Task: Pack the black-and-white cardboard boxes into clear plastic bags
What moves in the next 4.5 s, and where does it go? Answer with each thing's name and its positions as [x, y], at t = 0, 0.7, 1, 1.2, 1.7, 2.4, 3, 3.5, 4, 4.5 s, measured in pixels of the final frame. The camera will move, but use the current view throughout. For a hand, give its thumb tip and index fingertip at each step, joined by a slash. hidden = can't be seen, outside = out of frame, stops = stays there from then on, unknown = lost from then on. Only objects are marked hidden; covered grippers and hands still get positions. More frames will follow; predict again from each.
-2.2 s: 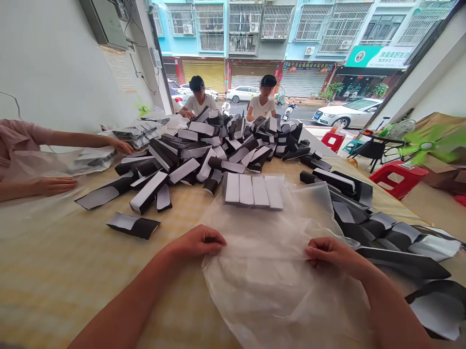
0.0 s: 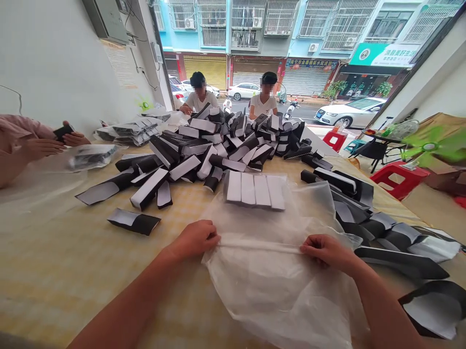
left hand: [217, 237]/[209, 244] [222, 245]/[224, 247] [225, 243]/[225, 245] [224, 239]/[225, 243] [221, 232]/[223, 235] [219, 233]/[221, 238] [222, 236]/[222, 235] [222, 225]/[221, 230] [221, 223]/[222, 226] [219, 223]/[226, 227]
right hand: [296, 248]/[308, 255] [296, 251]/[295, 253] [295, 249]/[294, 250] [295, 244]/[295, 250] [295, 239]/[299, 247] [292, 239]/[289, 247] [292, 242]/[285, 242] [293, 237]/[286, 241] [292, 231]/[294, 239] [291, 229]/[296, 234]

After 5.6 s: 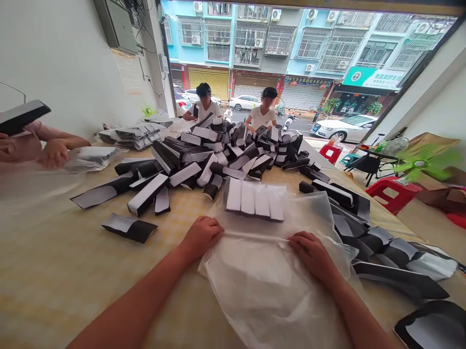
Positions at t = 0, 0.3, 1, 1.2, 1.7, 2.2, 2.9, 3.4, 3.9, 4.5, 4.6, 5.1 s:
left hand: [222, 231]/[223, 235] [218, 225]/[220, 229] [218, 227]/[221, 230] [217, 230]/[222, 232] [222, 233]/[223, 231] [221, 224]/[221, 227] [219, 221]/[217, 224] [218, 224]/[222, 229] [225, 227]/[226, 225] [220, 219]/[220, 221] [219, 219]/[219, 221] [243, 230]/[250, 229]
right hand: [291, 240]/[287, 243] [290, 238]/[288, 243] [289, 237]/[291, 241] [290, 238]/[285, 241] [291, 238]/[284, 236] [293, 235]/[290, 241] [290, 232]/[295, 243] [290, 237]/[284, 240] [288, 238]/[281, 235] [291, 235]/[294, 243] stops

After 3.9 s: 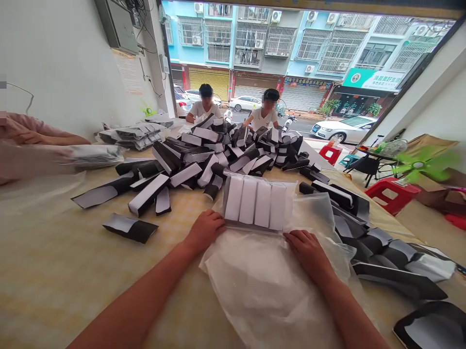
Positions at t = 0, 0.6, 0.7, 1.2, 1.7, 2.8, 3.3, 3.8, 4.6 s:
clear plastic bag filled with boxes: [256, 204] [254, 205] [254, 205] [255, 206] [256, 209] [222, 195] [219, 196] [217, 198] [135, 230]
black-and-white cardboard box: [130, 228] [130, 228] [130, 228] [130, 228] [130, 228] [130, 228] [130, 228] [201, 163] [265, 193]
left hand: [226, 227]/[226, 226] [221, 220]/[221, 222] [220, 220]/[220, 222] [243, 230]/[251, 230] [251, 223]/[263, 212] [207, 198]/[210, 199] unknown
right hand: [289, 239]/[281, 236] [291, 235]/[295, 244] [291, 234]/[295, 244] [290, 232]/[294, 243] [294, 235]/[300, 245] [286, 224]/[282, 233] [122, 259]/[128, 220] [206, 182]/[212, 165] [265, 199]/[271, 196]

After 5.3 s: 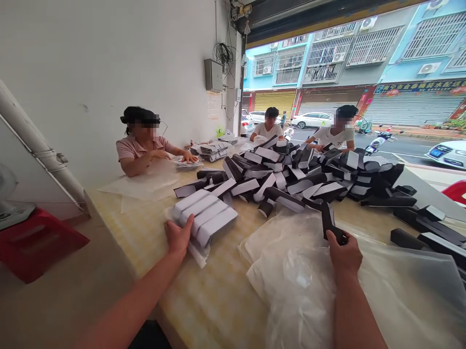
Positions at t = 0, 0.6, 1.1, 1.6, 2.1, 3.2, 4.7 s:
stack of empty clear plastic bags: [309, 283] [309, 283] [309, 283] [309, 283] [309, 283] [328, 284] [314, 277]
black-and-white cardboard box: [331, 223] [330, 224] [327, 217] [302, 227] [288, 214] [295, 211] [264, 207]
left hand: [192, 215]/[177, 216] [194, 221]/[180, 210] [321, 243]/[316, 233] [281, 210]/[304, 229] [281, 212]/[276, 208] [304, 223]/[299, 233] [285, 233]/[271, 217]
right hand: [329, 231]/[339, 231] [329, 231]/[339, 232] [326, 229]/[338, 222] [317, 242]/[310, 223] [342, 243]/[347, 238] [381, 230]/[386, 237] [366, 241]/[381, 254]

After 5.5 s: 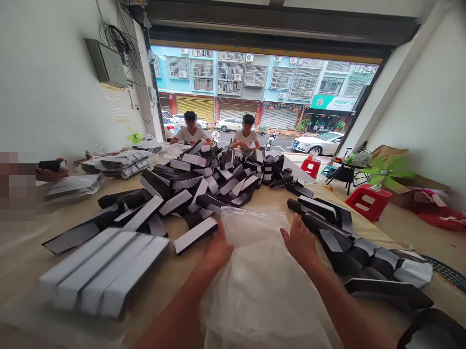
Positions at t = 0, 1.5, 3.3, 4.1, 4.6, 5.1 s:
stack of empty clear plastic bags: [261, 279] [258, 272] [251, 279] stops
black-and-white cardboard box: [211, 204] [211, 204] [217, 231] [219, 231] [220, 228] [227, 233]
black-and-white cardboard box: hidden [239, 200] [239, 200] [238, 203] [257, 195] [262, 229]
left hand: [229, 246]/[219, 222] [245, 248]/[239, 233] [220, 226]/[229, 223] [219, 223]/[227, 223] [219, 222]/[228, 224] [228, 225]/[231, 226]
right hand: [281, 227]/[292, 215] [273, 231]/[277, 226] [234, 216]/[231, 215] [239, 212]/[235, 208] [268, 198]/[264, 196] [269, 215]/[265, 216]

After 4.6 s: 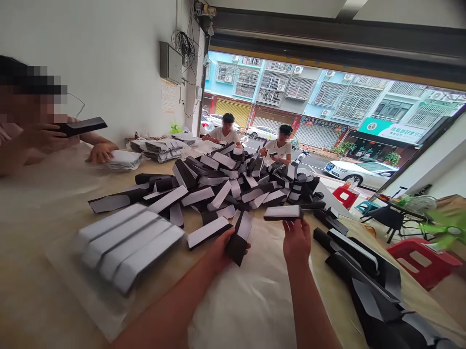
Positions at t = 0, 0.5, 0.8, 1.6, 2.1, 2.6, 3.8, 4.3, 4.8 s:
black-and-white cardboard box: [239, 238] [247, 245] [245, 242] [247, 245] [251, 247] [249, 244] [245, 243] [243, 239] [241, 229]
black-and-white cardboard box: [283, 213] [279, 252] [269, 255] [271, 252] [281, 242] [274, 245] [265, 239] stops
left hand: [236, 230]/[244, 234] [244, 235]/[246, 238] [241, 232]/[247, 237] [244, 236]/[244, 233] [243, 237]/[253, 233] [247, 245]/[252, 229] [243, 237]/[249, 227] [240, 234]/[244, 223] [243, 236]/[237, 215]
right hand: [296, 221]/[291, 216] [291, 239]/[285, 239] [278, 244]/[277, 233] [280, 243]/[277, 238] [292, 239]/[295, 232] [284, 240]/[293, 236] [276, 251]/[277, 225] [269, 241]/[274, 224] [265, 228]/[269, 214]

